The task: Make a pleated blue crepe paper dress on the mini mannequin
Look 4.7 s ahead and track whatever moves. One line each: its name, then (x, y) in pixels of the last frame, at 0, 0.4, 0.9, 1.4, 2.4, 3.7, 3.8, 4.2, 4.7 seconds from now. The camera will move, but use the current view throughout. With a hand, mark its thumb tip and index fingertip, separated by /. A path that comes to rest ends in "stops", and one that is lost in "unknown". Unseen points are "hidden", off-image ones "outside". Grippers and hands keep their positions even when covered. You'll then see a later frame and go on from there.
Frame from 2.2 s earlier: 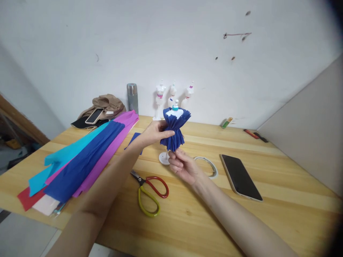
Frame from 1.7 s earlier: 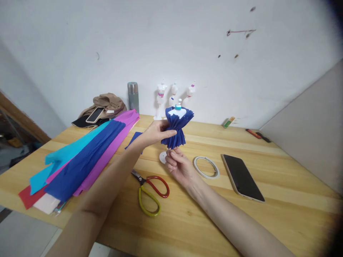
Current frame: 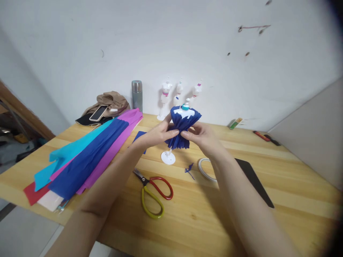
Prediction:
left hand: (184, 135)/(185, 117) (172, 127)/(171, 117) (172, 143)/(170, 142) (165, 144)/(162, 143) (169, 145)/(170, 145) (170, 142)/(165, 145) (170, 142)/(165, 145) (166, 142)/(165, 146) (174, 139)/(174, 130)

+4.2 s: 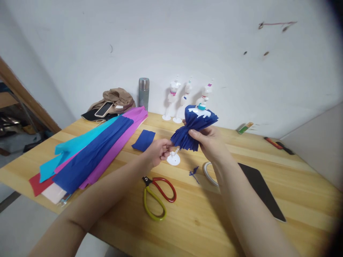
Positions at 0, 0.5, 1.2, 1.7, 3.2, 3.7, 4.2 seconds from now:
turquoise crepe paper sheet: (78, 146) (78, 146) (78, 146) (78, 146) hidden (65, 157) (96, 152)
left hand: (172, 143)/(171, 146) (181, 140)/(182, 131) (180, 142)/(183, 131) unknown

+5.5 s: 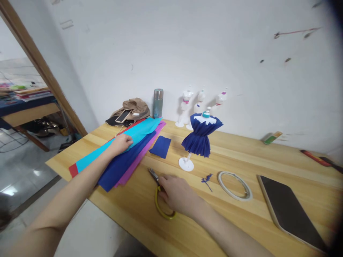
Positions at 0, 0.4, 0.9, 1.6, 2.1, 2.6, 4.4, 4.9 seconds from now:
turquoise crepe paper sheet: (131, 138) (120, 133) (116, 140) stops
long dark blue crepe paper sheet: (124, 161) (124, 161) (130, 159) (128, 147) (130, 158) hidden (110, 139) (108, 141)
magenta crepe paper sheet: (139, 156) (139, 156) (139, 156) (139, 156) (139, 156) (139, 156) (139, 156) (132, 147)
small dark blue crepe paper piece: (161, 147) (161, 147) (161, 147) (160, 137) hidden hidden hidden (159, 143)
left hand: (132, 142)/(129, 147) (106, 127)/(107, 127) (147, 144)/(145, 145) (153, 143)/(155, 143) (147, 145)/(140, 139) unknown

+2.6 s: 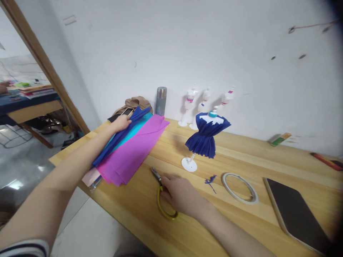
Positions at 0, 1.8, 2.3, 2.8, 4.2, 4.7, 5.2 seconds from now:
turquoise crepe paper sheet: (123, 140) (123, 140) (123, 140) (123, 140) (123, 140) (123, 140) (140, 121)
long dark blue crepe paper sheet: hidden (112, 138) (111, 140) (111, 140) (111, 140) (111, 140) (125, 132)
magenta crepe paper sheet: (135, 150) (135, 150) (134, 146) (131, 142) (133, 144) (147, 135) (161, 126)

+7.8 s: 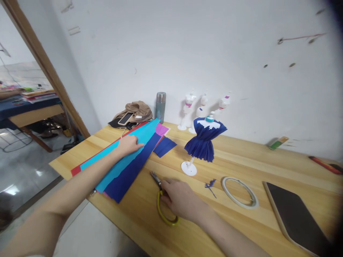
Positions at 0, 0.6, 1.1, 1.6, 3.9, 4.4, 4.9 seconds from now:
red and yellow handled scissors: (162, 191) (162, 191) (162, 191) (162, 191) (162, 191) (163, 192) (172, 190)
turquoise crepe paper sheet: (124, 158) (125, 157) (126, 157) (127, 158) (128, 159) (129, 163) (135, 166)
long dark blue crepe paper sheet: (133, 166) (133, 166) (133, 166) (133, 166) (138, 171) (146, 168) (153, 167)
left hand: (142, 143)/(136, 146) (134, 149)/(129, 143) (135, 148)/(133, 144) (136, 141)/(132, 143) (141, 147)/(138, 142) (147, 140)/(142, 137) (148, 138)/(147, 137)
right hand: (165, 196)/(163, 193) (164, 196)/(162, 193) (163, 196)/(162, 191) (163, 196)/(162, 192) (165, 196)/(163, 193) (164, 196)/(162, 191) (180, 198)/(174, 194)

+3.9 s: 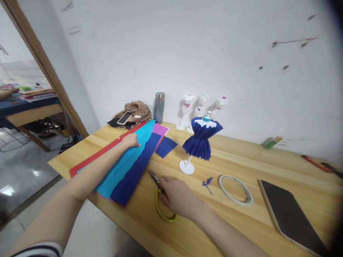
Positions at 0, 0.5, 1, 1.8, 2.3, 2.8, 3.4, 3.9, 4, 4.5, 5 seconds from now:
red and yellow handled scissors: (161, 189) (161, 190) (171, 188) (190, 191) (198, 194) (202, 193) (206, 196) (206, 193) (204, 193) (199, 202) (189, 188)
turquoise crepe paper sheet: (127, 158) (128, 162) (134, 165) (133, 159) (137, 159) (136, 175) (143, 174) (147, 174) (146, 174) (148, 176) (150, 178)
long dark blue crepe paper sheet: (137, 169) (145, 166) (152, 165) (173, 186) stops
left hand: (140, 146)/(137, 141) (146, 140)/(141, 137) (147, 138)/(146, 137) (155, 193)/(166, 186) (155, 180)/(167, 182) (153, 168)/(155, 176) (166, 172)/(167, 178) (173, 172)/(175, 174) (173, 171)/(175, 173) (175, 166)/(175, 168) (179, 168)/(178, 170)
right hand: (163, 194)/(161, 191) (162, 194)/(161, 189) (178, 195)/(172, 192) (191, 194)/(194, 197) (198, 199)/(189, 186) (207, 200)/(190, 185) (211, 202)/(196, 188) (215, 197)/(190, 187) (212, 198)/(190, 187) (203, 204)/(188, 199) (173, 192)/(182, 183)

